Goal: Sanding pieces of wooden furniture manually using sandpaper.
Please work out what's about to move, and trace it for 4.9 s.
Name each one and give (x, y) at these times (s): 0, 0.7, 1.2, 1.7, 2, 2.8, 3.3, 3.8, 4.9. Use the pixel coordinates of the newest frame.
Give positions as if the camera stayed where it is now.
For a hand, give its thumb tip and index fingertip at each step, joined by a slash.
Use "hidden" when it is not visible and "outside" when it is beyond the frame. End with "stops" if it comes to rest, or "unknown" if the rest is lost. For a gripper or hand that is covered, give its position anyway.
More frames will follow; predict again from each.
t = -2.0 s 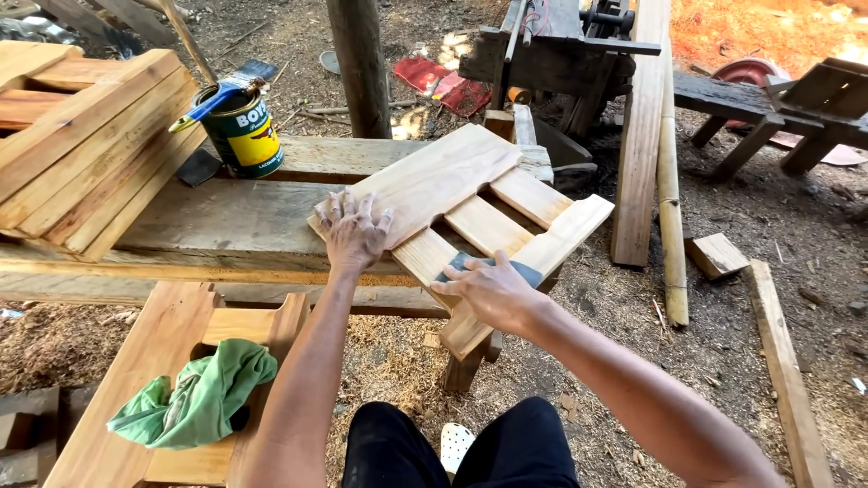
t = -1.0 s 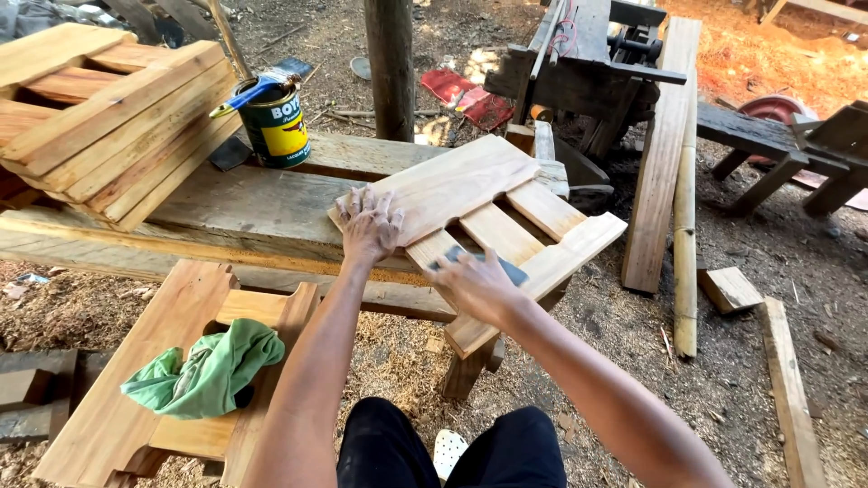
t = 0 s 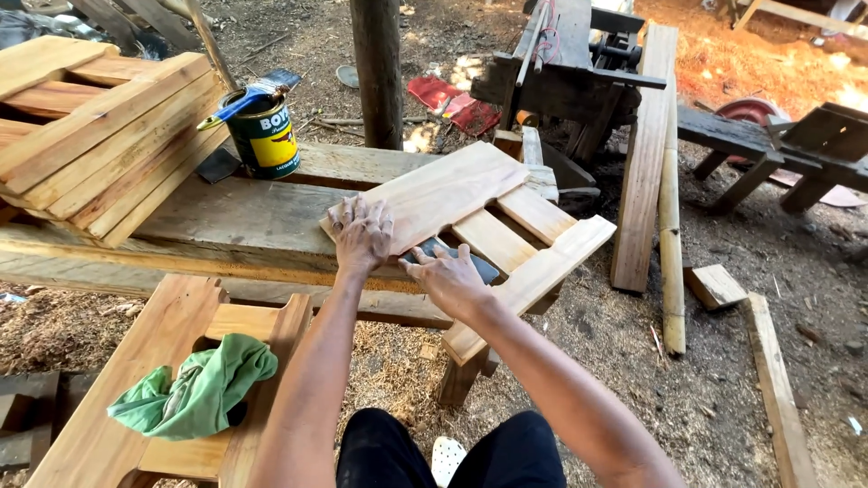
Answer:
gray sandpaper sheet: (458, 260) (463, 261) (455, 254) (474, 250) (469, 253) (480, 241) (477, 257) (466, 260) (483, 279)
right hand: (427, 275)/(403, 261) (422, 285)/(426, 283) (418, 271)/(402, 256) (440, 263)/(421, 240) (434, 270)/(429, 266) (461, 249)/(432, 250) (448, 273)/(426, 262) (447, 274)/(416, 270) (456, 294)/(423, 287)

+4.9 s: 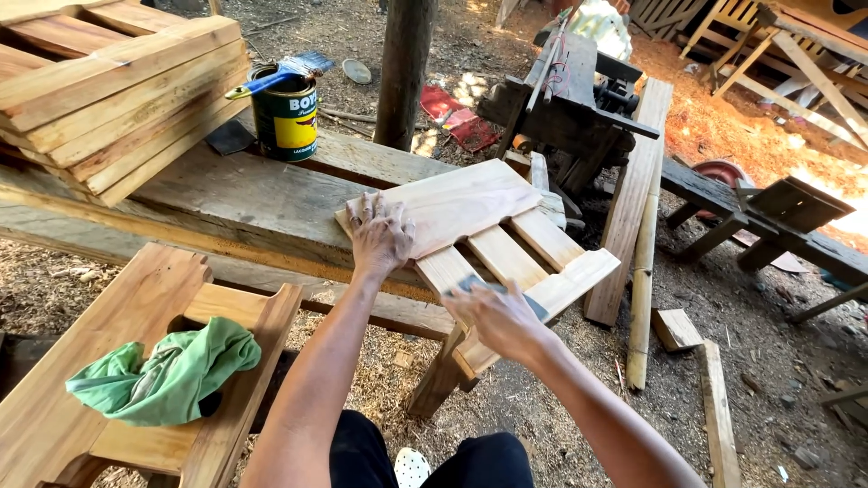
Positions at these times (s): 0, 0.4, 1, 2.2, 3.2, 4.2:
gray sandpaper sheet: (505, 294) (514, 293) (511, 283) (543, 293) (503, 255) (492, 267)
right hand: (475, 306)/(441, 294) (492, 308)/(453, 299) (494, 294)/(454, 282) (519, 308)/(482, 291) (488, 263)/(456, 243) (474, 278)/(437, 271)

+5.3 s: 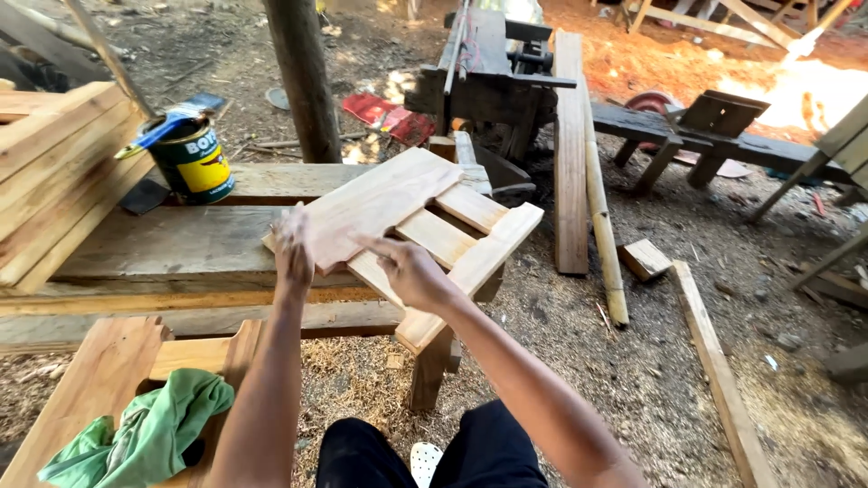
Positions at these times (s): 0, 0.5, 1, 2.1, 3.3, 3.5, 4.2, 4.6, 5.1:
slatted wooden furniture panel: (408, 226) (420, 225) (420, 225) (401, 223) (381, 253) (382, 262) (383, 284) (370, 309) (356, 270)
gray sandpaper sheet: hidden (311, 358) (324, 424) (252, 324) (277, 359) (284, 378) (289, 384) (263, 363) (297, 347)
left hand: (309, 222)/(304, 211) (158, 341)/(126, 313) (294, 385)/(316, 391) (239, 299)/(250, 282) (289, 338)/(282, 324) (289, 355)/(285, 349) (288, 357)/(286, 356) (282, 329)/(279, 326) (298, 315)/(277, 316)
right hand: (395, 275)/(354, 244) (316, 326)/(292, 332) (316, 393)/(301, 389) (411, 317)/(403, 311) (500, 275)/(469, 278) (526, 291)/(467, 289) (403, 378)/(411, 362) (460, 389)/(448, 365) (463, 301)/(453, 299)

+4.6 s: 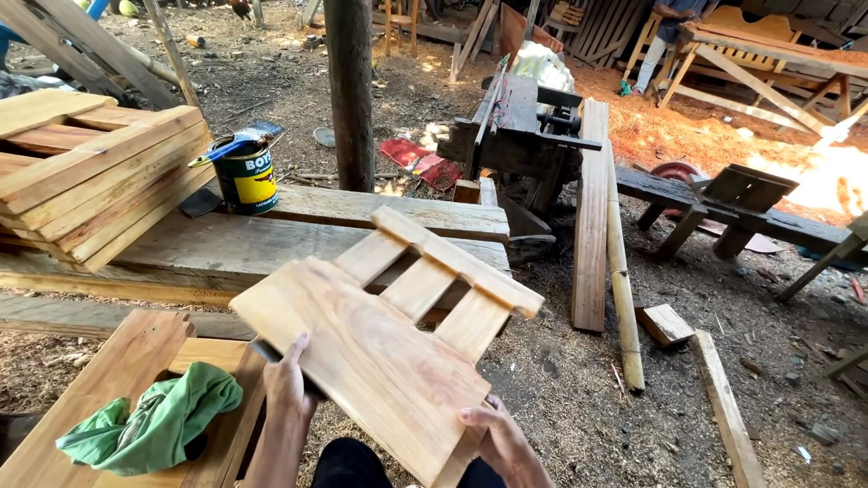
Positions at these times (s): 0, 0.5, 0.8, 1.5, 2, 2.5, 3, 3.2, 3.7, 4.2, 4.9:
slatted wooden furniture panel: (387, 328) (379, 289) (390, 270) (386, 282) (372, 275) (356, 274) (341, 282) stops
gray sandpaper sheet: (282, 366) (315, 355) (327, 332) (362, 274) (422, 279) (430, 276) (431, 266) (426, 263) (444, 257) stops
left hand: (304, 336)/(301, 335) (320, 324)/(301, 323) (296, 306)/(314, 305) (380, 289)/(368, 259) (462, 289)/(456, 270) (469, 299)/(458, 265) (472, 271)/(453, 259) (468, 265)/(450, 264) (481, 259)/(465, 256) (479, 270)/(470, 250) (469, 259)/(466, 262)
right hand: (463, 414)/(454, 392) (475, 329)/(466, 329) (486, 320)/(481, 326) (495, 335)/(481, 329) (473, 338)/(462, 335) (501, 244)/(508, 228) (491, 245)/(497, 230) stops

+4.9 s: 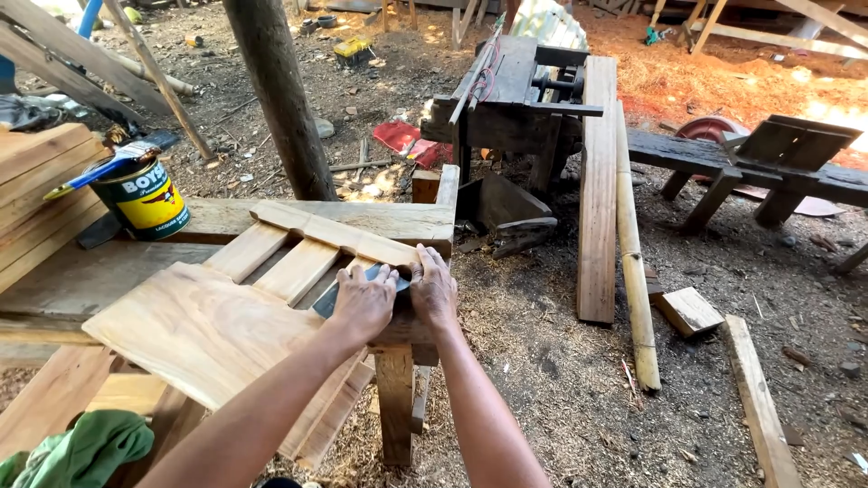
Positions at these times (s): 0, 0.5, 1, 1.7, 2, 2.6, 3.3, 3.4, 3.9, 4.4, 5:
gray sandpaper sheet: (353, 290) (341, 299) (348, 283) (327, 289) (323, 284) (326, 275) (329, 281) (334, 282) (338, 290) (357, 294) (359, 283)
left hand: (382, 286)/(384, 286) (374, 289)/(376, 285) (370, 279)/(371, 290) (354, 284)/(359, 285) (348, 280)/(354, 280) (347, 274)/(356, 269) (358, 278)/(359, 280) (363, 281)/(366, 270) (370, 286)/(371, 281) (382, 281)/(382, 283) (392, 280)/(388, 285)

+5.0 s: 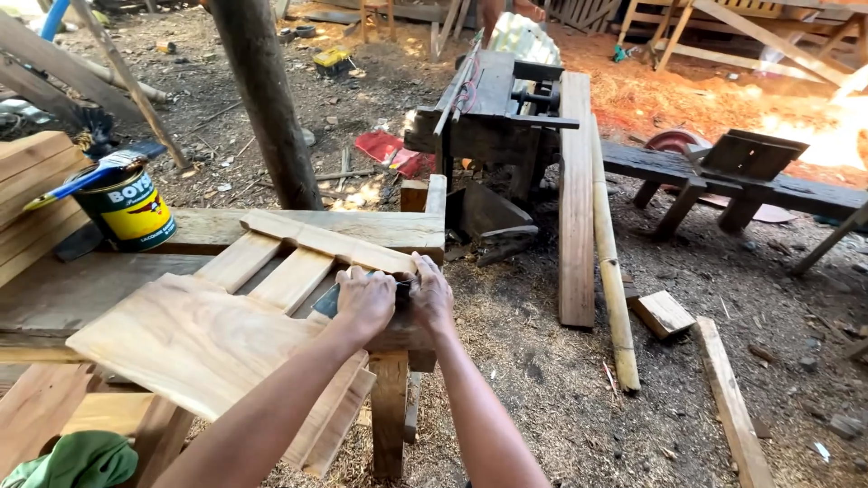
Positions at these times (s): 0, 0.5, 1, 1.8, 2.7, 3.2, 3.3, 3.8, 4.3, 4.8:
gray sandpaper sheet: (353, 294) (347, 297) (338, 302) (348, 292) (334, 296) (349, 294) (345, 295) (328, 315) (312, 299) (316, 287)
left hand: (386, 290)/(382, 295) (374, 294)/(375, 297) (369, 298)/(371, 302) (375, 298)/(370, 295) (368, 288)/(366, 305) (383, 287)/(382, 296) (376, 297)/(378, 297) (362, 305)/(365, 319) (340, 297)/(342, 307) (344, 284)/(347, 288)

